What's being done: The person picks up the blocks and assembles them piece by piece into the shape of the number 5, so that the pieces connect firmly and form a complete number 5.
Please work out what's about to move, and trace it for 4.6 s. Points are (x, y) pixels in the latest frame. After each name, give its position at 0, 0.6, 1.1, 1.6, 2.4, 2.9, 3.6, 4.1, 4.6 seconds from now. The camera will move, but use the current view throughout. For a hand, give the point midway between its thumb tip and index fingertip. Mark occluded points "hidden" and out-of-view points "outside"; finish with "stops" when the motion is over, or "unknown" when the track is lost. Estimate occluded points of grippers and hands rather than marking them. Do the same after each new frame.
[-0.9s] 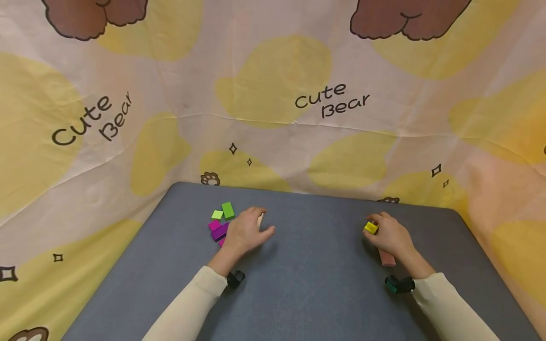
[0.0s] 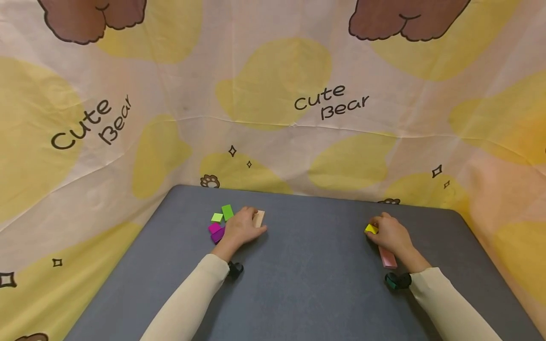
small yellow square block: (371, 229) (350, 220) (329, 215) (325, 217) stops
long plain wooden block: (258, 223) (257, 223) (258, 222) (264, 219) (294, 215) (301, 215) stops
left hand: (259, 219) (256, 220) (256, 220) (264, 217) (295, 214) (303, 214) stops
right hand: (366, 230) (344, 220) (323, 216) (319, 217) stops

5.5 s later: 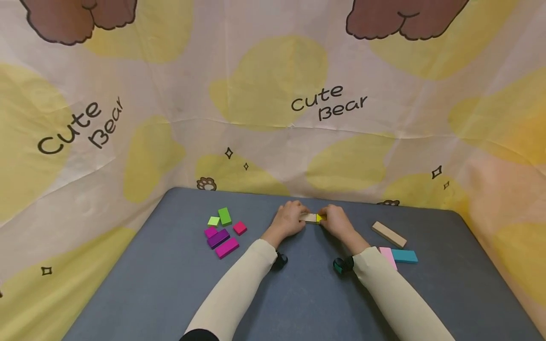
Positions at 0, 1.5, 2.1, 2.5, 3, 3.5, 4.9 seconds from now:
green rectangular block: (224, 217) (224, 217) (226, 215) (227, 212) (241, 211) (259, 215) (280, 219)
left hand: (304, 218) (229, 211) (224, 215) (226, 212) (239, 211) (258, 216) (280, 220)

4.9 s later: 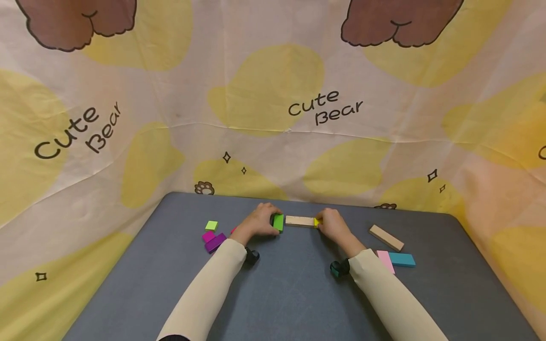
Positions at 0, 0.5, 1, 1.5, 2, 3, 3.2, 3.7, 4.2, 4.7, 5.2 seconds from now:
magenta rectangular block: (224, 252) (224, 252) (224, 252) (224, 252) (224, 252) (224, 252) (225, 255) (224, 254) (224, 253) (225, 253) (238, 251)
left hand: (278, 223) (280, 224) (280, 224) (279, 223) (268, 222) (233, 247) (232, 250) (228, 251) (227, 250) (228, 251) (238, 249)

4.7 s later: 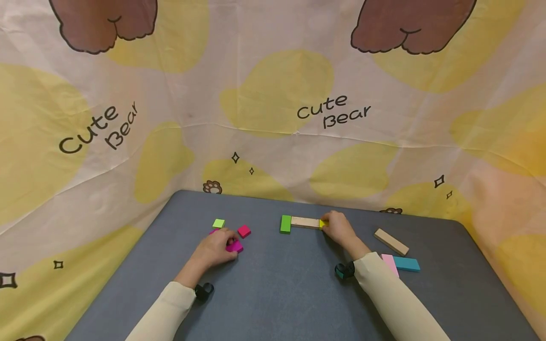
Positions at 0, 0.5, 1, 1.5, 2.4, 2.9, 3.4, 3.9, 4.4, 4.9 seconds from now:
magenta rectangular block: (232, 248) (244, 247) (260, 244) (272, 240) (279, 240) (280, 242) (282, 242) stops
left hand: (234, 248) (244, 246) (260, 244) (272, 239) (279, 239) (274, 243) (276, 243) (279, 242) stops

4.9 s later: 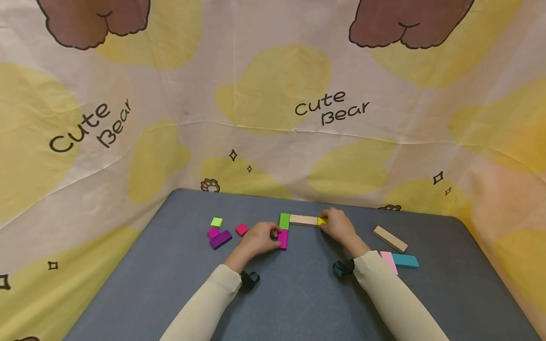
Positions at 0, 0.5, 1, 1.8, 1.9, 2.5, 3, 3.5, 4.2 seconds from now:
long plain wooden block: (391, 239) (391, 239) (391, 239) (391, 239) (391, 239) (389, 238) (388, 238) (388, 238) (376, 232)
right hand: (318, 222) (318, 222) (318, 219) (342, 218) (347, 219) (370, 226) (377, 234) (380, 236) (371, 230)

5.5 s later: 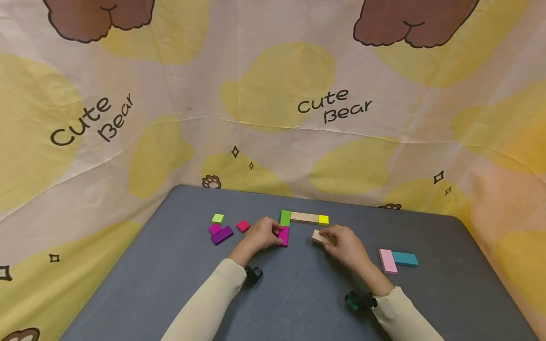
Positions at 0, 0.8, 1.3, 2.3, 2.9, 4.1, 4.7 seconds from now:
long plain wooden block: (328, 241) (308, 248) (304, 249) stops
right hand: (320, 239) (299, 249) (295, 250) (293, 250) (292, 249) (324, 248) (356, 250)

